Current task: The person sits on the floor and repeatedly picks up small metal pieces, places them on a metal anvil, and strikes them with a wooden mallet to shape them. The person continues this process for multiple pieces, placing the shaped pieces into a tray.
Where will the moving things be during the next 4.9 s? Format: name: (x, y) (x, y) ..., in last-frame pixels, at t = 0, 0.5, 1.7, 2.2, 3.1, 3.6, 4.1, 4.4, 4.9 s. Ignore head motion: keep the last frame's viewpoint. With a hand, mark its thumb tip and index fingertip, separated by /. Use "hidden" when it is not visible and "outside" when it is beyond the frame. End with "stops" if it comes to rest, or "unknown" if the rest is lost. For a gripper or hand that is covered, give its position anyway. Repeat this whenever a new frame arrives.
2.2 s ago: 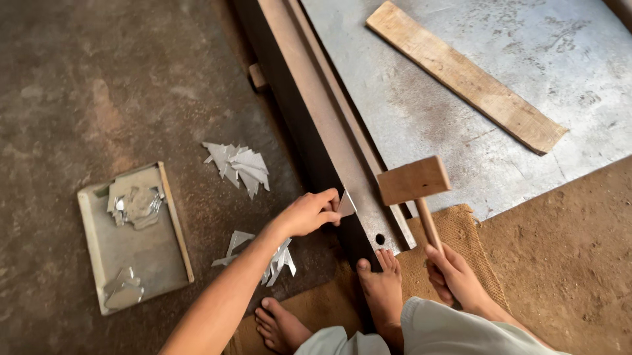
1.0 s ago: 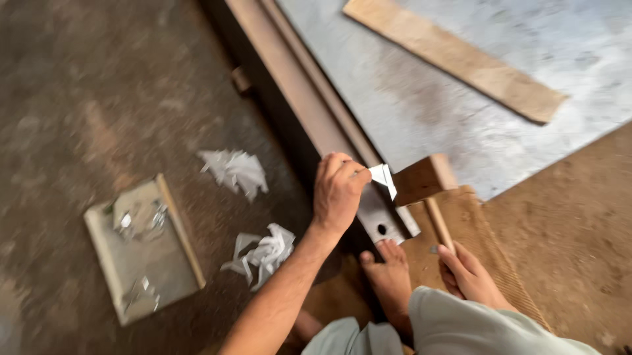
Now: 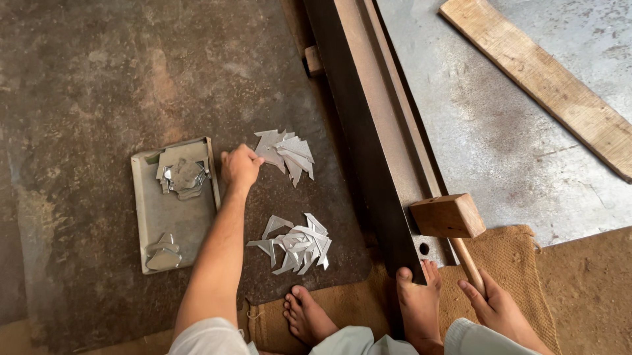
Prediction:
wooden mallet: (447, 219) (450, 220) (559, 214) (590, 215) (468, 199) (571, 207) (513, 184) (517, 164) (452, 209)
small angular sheet-metal piece: (271, 156) (272, 162) (397, 204) (396, 202) (391, 200) (440, 199) (458, 222) (452, 242) (403, 201)
left hand: (267, 162)/(253, 153) (269, 166)/(255, 160) (401, 206)/(392, 190) (401, 206)/(393, 195) (395, 206)/(378, 189) (426, 194)/(425, 203) (455, 220)/(451, 216) (453, 247)/(449, 247) (398, 204)/(399, 206)
right hand: (463, 284)/(467, 279) (461, 287)/(465, 286) (533, 308)/(524, 304) (518, 282)/(513, 290) (480, 277)/(478, 296) (512, 271)/(509, 279) (483, 272)/(493, 268) (459, 259)/(477, 242) (467, 292)/(469, 290)

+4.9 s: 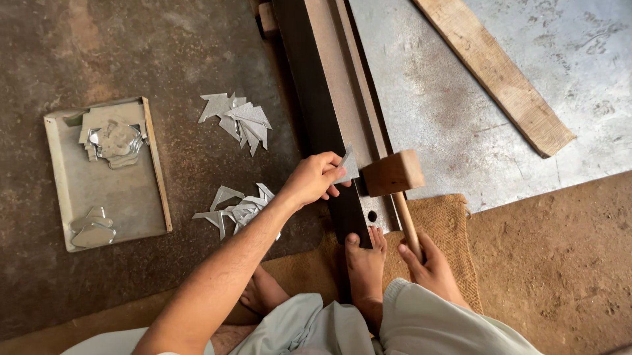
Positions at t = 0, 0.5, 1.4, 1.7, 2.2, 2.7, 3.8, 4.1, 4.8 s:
wooden mallet: (392, 176) (488, 176) (439, 158) (443, 155) (492, 165) (467, 180) (402, 199) stops
small angular sheet-metal piece: (348, 167) (346, 169) (342, 171) (341, 173) (397, 184) (386, 185) hidden hidden hidden
small angular sheet-metal piece: hidden hidden hidden hidden hidden hidden (247, 116) (247, 116) (258, 127)
left hand: (343, 169)/(344, 171) (343, 172)/(343, 174) (341, 171)/(333, 172) (341, 173)/(331, 171) (383, 178)/(382, 172) (375, 170)/(371, 173) (259, 191)/(250, 165) (224, 138)/(212, 127) (255, 140)/(238, 131)
right hand: (400, 249)/(403, 248) (441, 233)/(439, 233) (424, 229)/(421, 239) (424, 222)/(419, 234) (472, 244)/(464, 250) (438, 248)/(435, 258) (345, 235)/(369, 225) stops

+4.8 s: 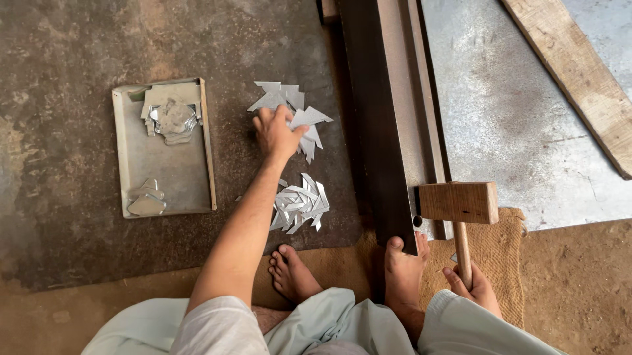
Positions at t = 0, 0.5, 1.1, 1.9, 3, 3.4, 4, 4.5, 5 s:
wooden mallet: (457, 204) (448, 203) (575, 231) (473, 174) (482, 171) (498, 165) (448, 186) (507, 171) (503, 161)
small angular sheet-metal piece: (311, 117) (390, 162) (399, 172) (392, 167) (436, 176) (448, 193) (397, 168) (399, 163) (399, 163)
left hand: (306, 130)/(290, 119) (379, 156)/(376, 144) (400, 170)/(394, 155) (396, 173)/(379, 159) (420, 168)/(420, 170) (449, 196)/(455, 191) (393, 173)/(393, 177) (396, 165)/(393, 168) (396, 166)/(394, 169)
right hand: (392, 238)/(412, 229) (417, 246)/(428, 243) (436, 250)/(440, 241) (465, 247)/(452, 253) (466, 247)/(463, 254) (467, 251)/(475, 249) (432, 260)/(439, 257) (491, 262)/(485, 260) (479, 247)/(475, 252)

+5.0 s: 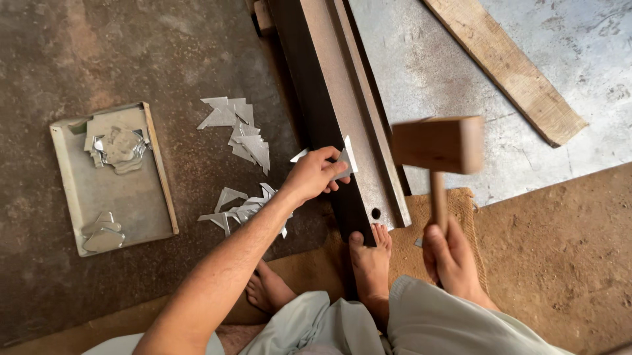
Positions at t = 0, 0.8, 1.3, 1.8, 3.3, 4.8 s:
wooden mallet: (436, 147) (395, 147) (454, 157) (470, 152) (399, 188) (397, 164)
small angular sheet-metal piece: (347, 161) (341, 159) (373, 157) (390, 160) hidden hidden
small angular sheet-metal piece: (298, 156) (298, 156) (298, 156) (298, 156) (298, 156) (343, 161)
left hand: (345, 164)/(344, 167) (342, 162)/(332, 167) (354, 163)/(350, 155) (384, 147)/(376, 147) (292, 170)/(281, 160) (349, 167)/(343, 155)
right hand: (428, 230)/(426, 235) (408, 215)/(404, 227) (438, 226)/(438, 223) (442, 226)/(436, 234) (404, 255)/(404, 256) (417, 244)/(426, 253)

